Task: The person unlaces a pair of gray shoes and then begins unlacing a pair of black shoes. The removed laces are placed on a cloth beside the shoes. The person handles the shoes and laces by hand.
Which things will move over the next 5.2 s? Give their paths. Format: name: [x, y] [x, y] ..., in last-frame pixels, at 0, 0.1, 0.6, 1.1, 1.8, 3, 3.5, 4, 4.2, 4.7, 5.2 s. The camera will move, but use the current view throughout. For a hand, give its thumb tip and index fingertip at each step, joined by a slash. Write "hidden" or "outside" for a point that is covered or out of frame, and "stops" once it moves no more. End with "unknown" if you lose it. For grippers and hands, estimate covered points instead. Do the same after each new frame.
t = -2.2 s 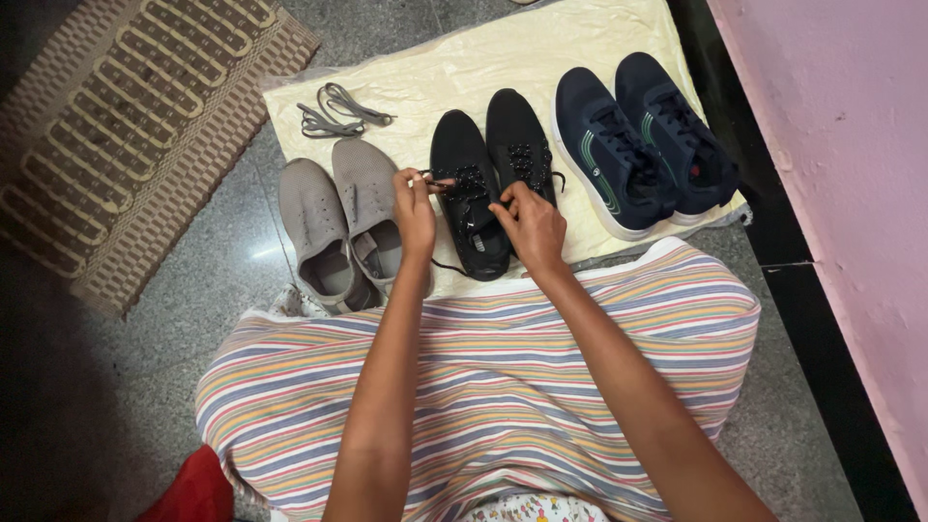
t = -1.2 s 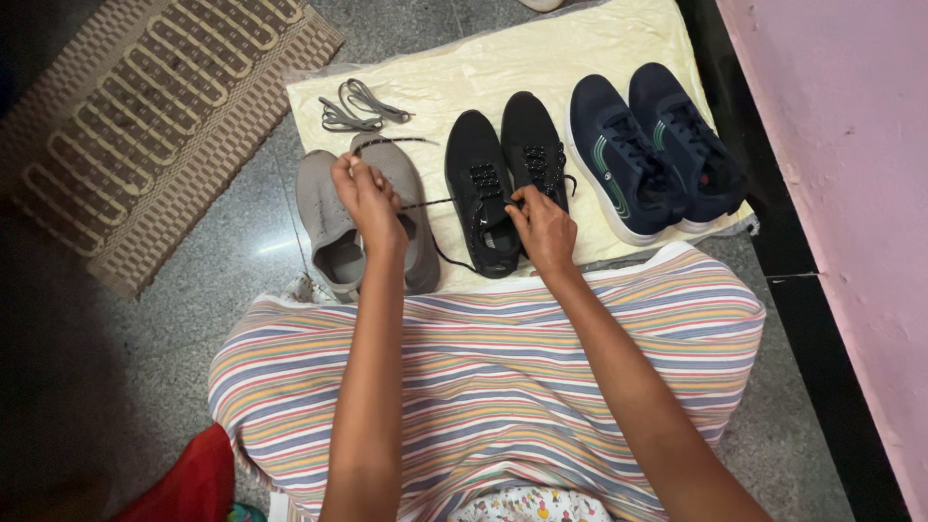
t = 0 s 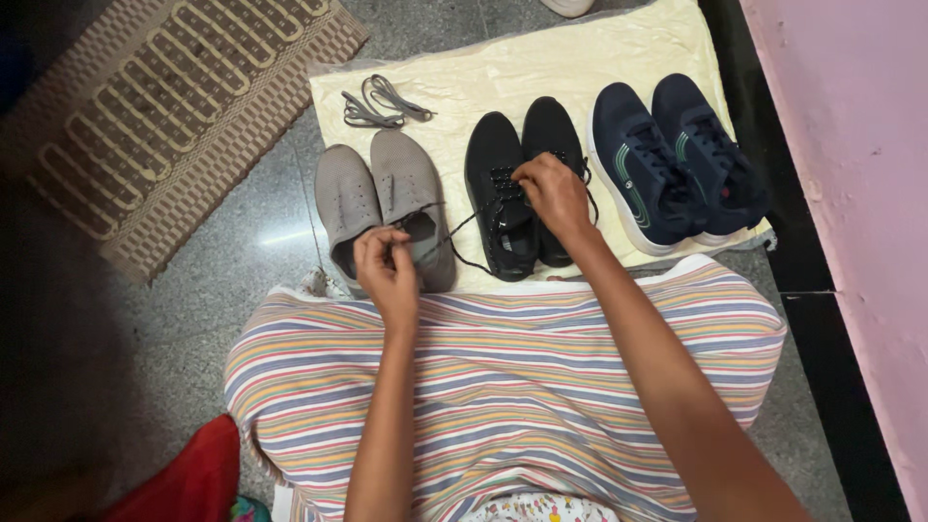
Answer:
black speckled shoelace: [451, 235] [450, 238] [460, 225] [487, 213] [501, 201] [502, 196] [504, 195] [513, 182] [508, 182] [505, 190] [511, 181]
left hand: [396, 244]/[402, 238] [397, 248]/[401, 237] [442, 262]/[447, 237] [475, 272]/[486, 246] [474, 270]/[478, 233] [475, 260]/[479, 244] [484, 256]/[478, 241] stops
right hand: [520, 183]/[516, 177] [516, 187]/[511, 182] [507, 192]/[506, 187] [516, 175]/[517, 173] [511, 182]/[496, 173] [516, 179]/[495, 166] [512, 179]/[507, 177] [544, 146]/[542, 145] [528, 159]/[518, 137] [508, 187]/[505, 182] [520, 163]/[521, 158]

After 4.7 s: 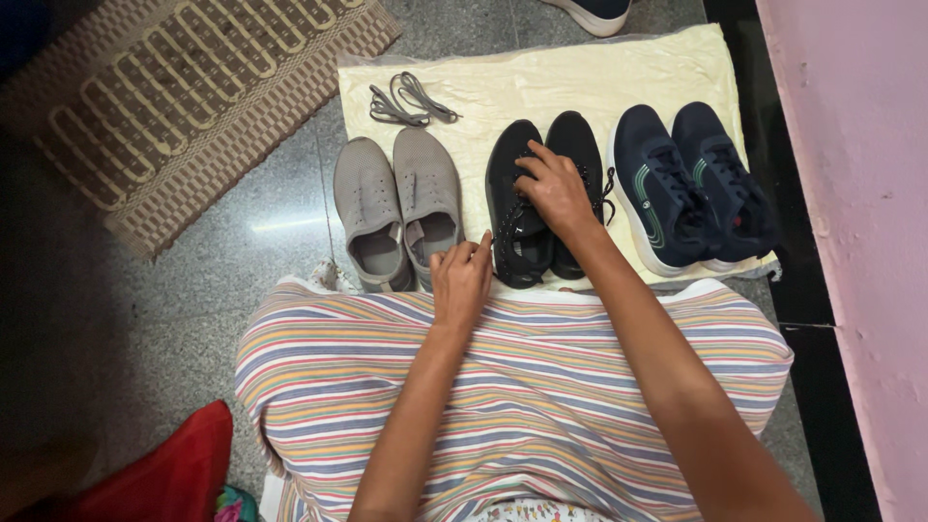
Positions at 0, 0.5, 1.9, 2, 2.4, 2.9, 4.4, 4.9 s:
black speckled shoelace: [522, 196] [528, 188] [523, 188] [524, 184] [524, 191] [527, 192] [554, 158] [531, 183]
left hand: [489, 257]/[490, 232] [491, 258]/[494, 237] [502, 253]/[505, 237] [501, 251]/[505, 231] [505, 242]/[509, 224] [508, 239]/[510, 221] stops
right hand: [525, 194]/[522, 188] [539, 170]/[541, 166] [534, 172]/[524, 167] [539, 163]/[531, 158] [530, 185]/[515, 171] [528, 186]/[526, 180] [587, 145]/[595, 123] [530, 208]/[525, 194]

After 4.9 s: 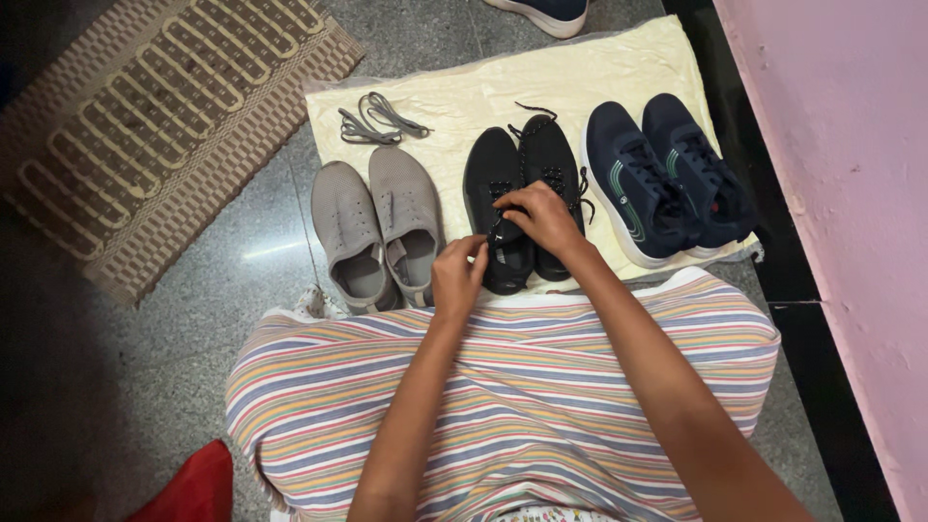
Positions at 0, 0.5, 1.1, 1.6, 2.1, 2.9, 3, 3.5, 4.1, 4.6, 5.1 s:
left hand: [485, 245]/[483, 238] [487, 246]/[484, 227] [488, 229]/[488, 215] [489, 188]/[486, 188] [494, 174]/[497, 169] [477, 212]/[484, 200] [480, 212]/[486, 200] [485, 201]/[479, 200] [477, 199]/[475, 203] [473, 198]/[474, 201] [465, 195]/[470, 198]
right hand: [505, 218]/[499, 203] [521, 191]/[519, 185] [516, 193]/[517, 197] [529, 193]/[531, 181] [498, 216]/[504, 204] [517, 194]/[513, 191] [517, 194]/[513, 191] [518, 198]/[517, 185] [479, 244]/[499, 244] [496, 226]/[502, 225] [487, 236]/[487, 226]

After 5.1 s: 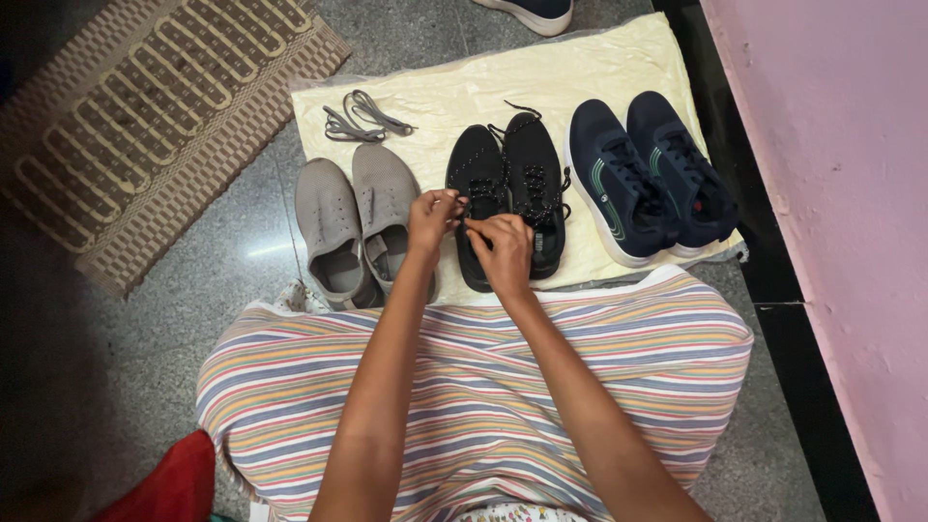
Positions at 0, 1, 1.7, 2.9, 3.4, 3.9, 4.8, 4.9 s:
black speckled shoelace: [478, 191] [475, 188] [448, 175] [484, 195] [488, 196] [487, 195] [492, 204] [493, 203]
left hand: [452, 193]/[457, 196] [466, 205]/[468, 199] [379, 190]/[385, 184] [474, 194]/[482, 186] [486, 205]/[489, 195] [484, 196]/[481, 191] [487, 201]/[496, 192] [489, 203]/[492, 197]
right hand: [468, 234]/[469, 223] [464, 223]/[480, 220] [526, 201]/[519, 191] [504, 234]/[510, 227] [512, 236]/[503, 209] [515, 234]/[502, 213] [504, 235]/[505, 224] [501, 240]/[497, 226]

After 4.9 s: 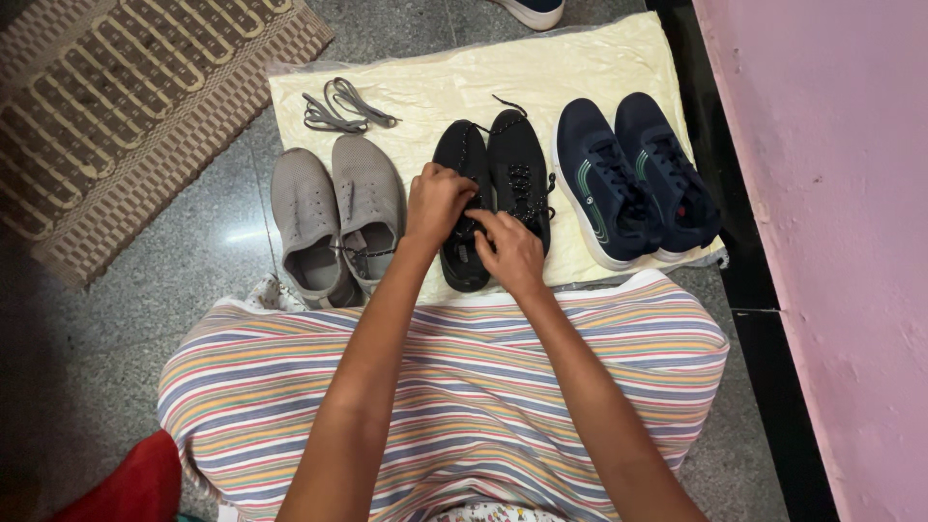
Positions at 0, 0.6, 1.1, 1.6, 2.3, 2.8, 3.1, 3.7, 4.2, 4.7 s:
left hand: [469, 194]/[472, 188] [455, 174]/[459, 172] [438, 173]/[443, 169] [438, 178]/[446, 161] [466, 191]/[467, 189] [443, 172]/[445, 169] [435, 167]/[437, 165] [469, 188]/[480, 177] [461, 177]/[461, 174] [441, 169]/[442, 168]
right hand: [480, 233]/[476, 218] [475, 229]/[494, 223] [480, 233]/[478, 221] [495, 221]/[499, 209] [492, 215]/[497, 212] [491, 218]/[496, 206] stops

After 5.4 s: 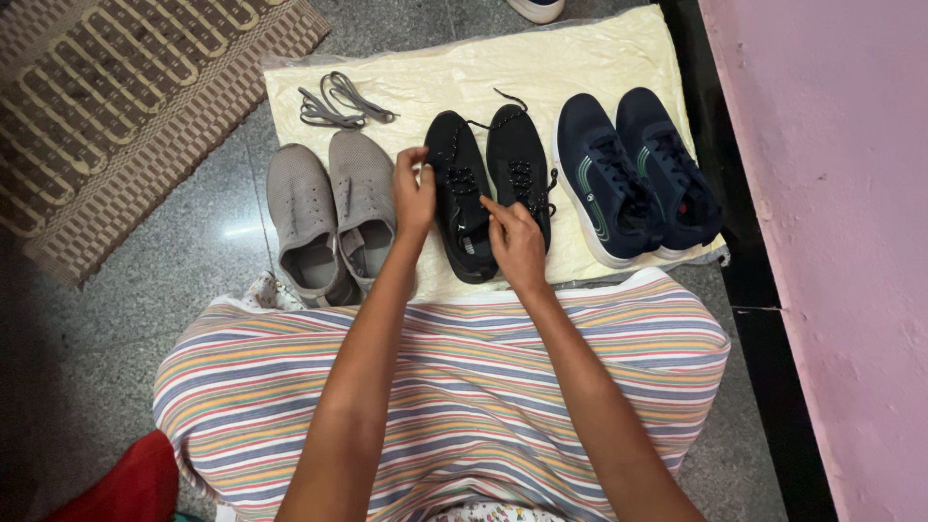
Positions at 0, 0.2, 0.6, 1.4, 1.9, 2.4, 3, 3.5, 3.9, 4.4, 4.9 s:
black speckled shoelace: [460, 178] [462, 179] [468, 179] [461, 177] [465, 174] [468, 177] [469, 178] [469, 178] [471, 175] [458, 165] [423, 183]
left hand: [425, 168]/[422, 150] [443, 175]/[452, 136] [467, 187]/[474, 177] [448, 162]/[442, 160] [461, 179]/[477, 153] [464, 173]/[463, 170] [458, 177]/[466, 158] [469, 177]/[468, 173] [464, 170]/[461, 168] [431, 146]/[433, 144] [343, 179]/[348, 170]
right hand: [493, 216]/[483, 195] [494, 217]/[484, 196] [496, 213]/[495, 198] [492, 212]/[498, 206] [496, 209]/[500, 201] [491, 210]/[500, 212] [486, 202]/[497, 209] [487, 204]/[495, 203] [487, 204]/[493, 200] [488, 204]/[487, 195] [484, 207]/[479, 189]

